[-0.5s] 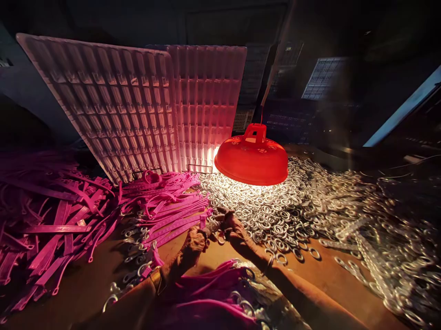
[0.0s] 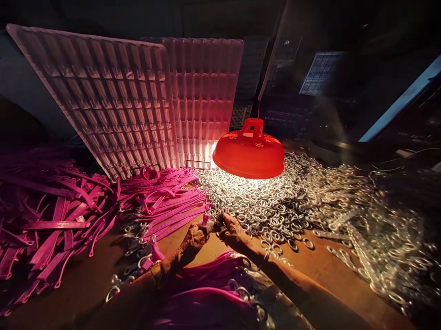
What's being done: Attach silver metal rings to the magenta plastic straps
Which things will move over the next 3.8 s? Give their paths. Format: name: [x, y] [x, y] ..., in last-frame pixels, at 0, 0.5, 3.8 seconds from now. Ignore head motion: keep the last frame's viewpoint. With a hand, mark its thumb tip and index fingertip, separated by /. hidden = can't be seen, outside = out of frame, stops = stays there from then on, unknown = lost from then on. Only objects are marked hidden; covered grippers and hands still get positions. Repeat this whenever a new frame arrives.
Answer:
magenta plastic strap: [201, 218] [201, 220] [207, 283]
silver metal ring: [216, 225] [209, 220] hidden
right hand: [220, 229]/[219, 226] [213, 217]/[214, 219] unknown

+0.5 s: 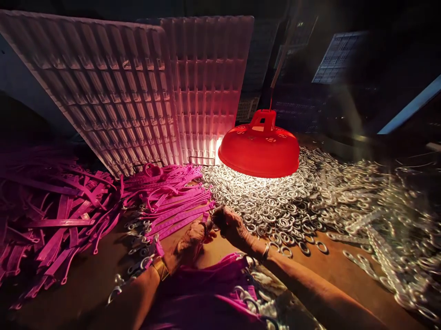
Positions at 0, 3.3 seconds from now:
magenta plastic strap: [205, 220] [212, 290]
left hand: [211, 221]/[213, 229] [194, 286]/[188, 274]

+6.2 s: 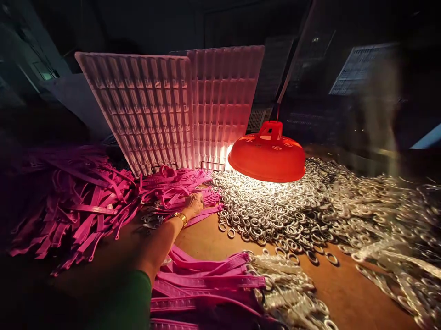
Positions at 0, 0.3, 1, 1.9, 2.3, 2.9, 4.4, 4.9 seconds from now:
magenta plastic strap: hidden [201, 202] [227, 207] [199, 229] [170, 167] [223, 227] hidden hidden
silver metal ring: hidden hidden hidden hidden hidden hidden [252, 187] [245, 202]
left hand: [207, 200]/[204, 199] [203, 201]/[201, 202] [217, 215]/[218, 210] [202, 200]/[199, 199] [178, 183]/[170, 186] [222, 247]/[219, 240] unknown

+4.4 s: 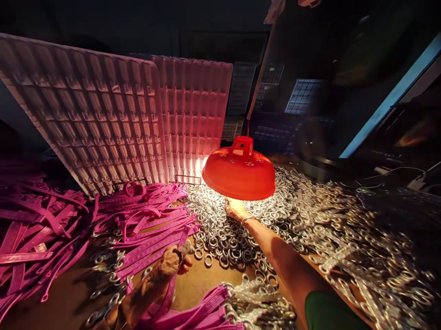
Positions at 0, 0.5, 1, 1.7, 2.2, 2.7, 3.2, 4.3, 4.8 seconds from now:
magenta plastic strap: hidden hidden [195, 256] [195, 260] [197, 265] [192, 272] [195, 278] outside outside
silver metal ring: [228, 203] [221, 223] [209, 257] [206, 256] [206, 243] [212, 238] [209, 246] outside outside

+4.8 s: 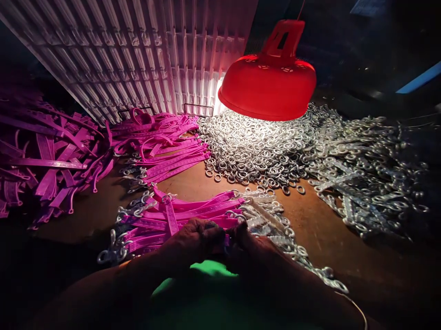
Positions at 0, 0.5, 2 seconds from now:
magenta plastic strap: [226, 240] [223, 252] [225, 259]
silver metal ring: [232, 238] [229, 249] [232, 259]
left hand: [229, 231]/[218, 247] [229, 242]/[221, 262] [232, 262]/[224, 285]

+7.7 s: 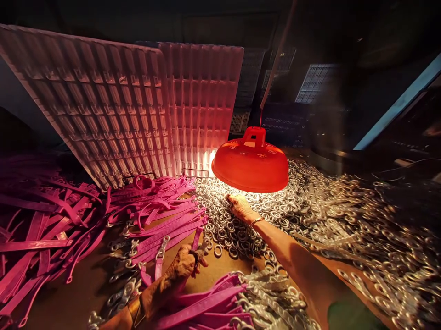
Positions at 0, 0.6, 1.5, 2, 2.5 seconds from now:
magenta plastic strap: hidden [201, 238] [195, 243] [199, 244] [192, 251]
silver metal ring: [228, 198] [213, 238] [209, 249] [206, 246] [214, 211]
right hand: [233, 206]/[227, 204] [227, 249]/[211, 241] [218, 249]/[215, 250] [216, 252]/[213, 252] [213, 211]/[215, 211]

